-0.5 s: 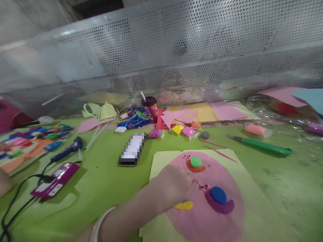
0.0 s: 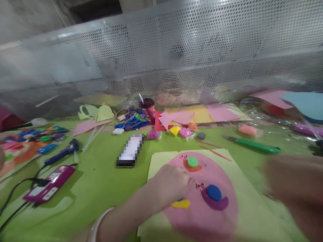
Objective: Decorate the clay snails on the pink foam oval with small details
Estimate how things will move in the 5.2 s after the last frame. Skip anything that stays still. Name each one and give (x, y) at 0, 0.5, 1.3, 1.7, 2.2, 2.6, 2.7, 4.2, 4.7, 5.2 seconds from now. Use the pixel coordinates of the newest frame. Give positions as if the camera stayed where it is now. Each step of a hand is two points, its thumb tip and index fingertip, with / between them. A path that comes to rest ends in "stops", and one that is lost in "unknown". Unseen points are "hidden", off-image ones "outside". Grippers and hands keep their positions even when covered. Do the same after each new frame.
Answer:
yellow sheet with pink oval and clay snails: (198, 195) (198, 195) (198, 195) (198, 195) (198, 195) (198, 195) (198, 195) (196, 195) (191, 199) (191, 201)
left hand: (187, 180)/(183, 187) (187, 181)/(184, 187) (189, 183)/(185, 188) (137, 139)/(125, 148) (134, 145)/(118, 148) (135, 140)/(116, 148) unknown

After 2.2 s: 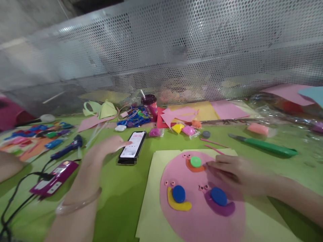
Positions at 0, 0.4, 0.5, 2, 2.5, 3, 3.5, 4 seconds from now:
yellow sheet with pink oval and clay snails: (201, 196) (201, 196) (201, 196) (199, 197) (194, 202) stops

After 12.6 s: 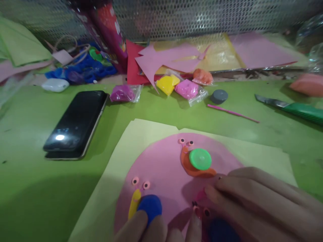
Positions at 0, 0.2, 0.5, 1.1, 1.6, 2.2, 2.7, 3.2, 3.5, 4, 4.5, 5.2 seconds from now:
pink plastic sculpting stick: hidden (221, 154) (235, 145) (262, 125) stops
yellow sheet with pink oval and clay snails: (182, 205) (182, 205) (182, 205) (182, 205) (182, 205) (182, 205) (182, 205) (182, 205) (182, 205) (182, 205) (189, 231) (188, 240)
tiny dark clay bit: hidden hidden hidden hidden hidden hidden hidden hidden hidden (240, 188) (226, 158) (226, 161)

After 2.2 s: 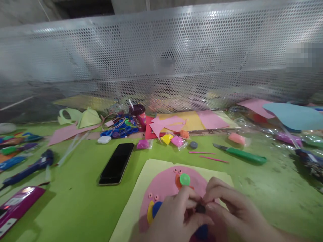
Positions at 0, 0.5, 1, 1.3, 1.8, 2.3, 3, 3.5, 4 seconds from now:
yellow sheet with pink oval and clay snails: (182, 212) (182, 212) (182, 212) (182, 212) (182, 212) (179, 228) (177, 226) stops
dark gray clay lump: (200, 208) (200, 212) (198, 207) (190, 198) hidden hidden hidden hidden hidden
tiny dark clay bit: hidden hidden hidden (208, 191) (196, 186) (192, 175) (192, 176) (193, 177) (189, 181)
left hand: (209, 215)/(201, 201) (211, 217)/(198, 205) (207, 212)/(199, 200) (195, 199)/(192, 191) (162, 169)/(170, 162) (163, 173)/(170, 168) (174, 171)/(185, 170) stops
right hand: (207, 202)/(205, 208) (210, 211)/(204, 213) (211, 204)/(207, 208) (214, 187)/(210, 188) (201, 184)/(198, 185) (196, 180)/(194, 179) (199, 186)/(191, 186) (197, 186)/(194, 189) (198, 191)/(189, 190)

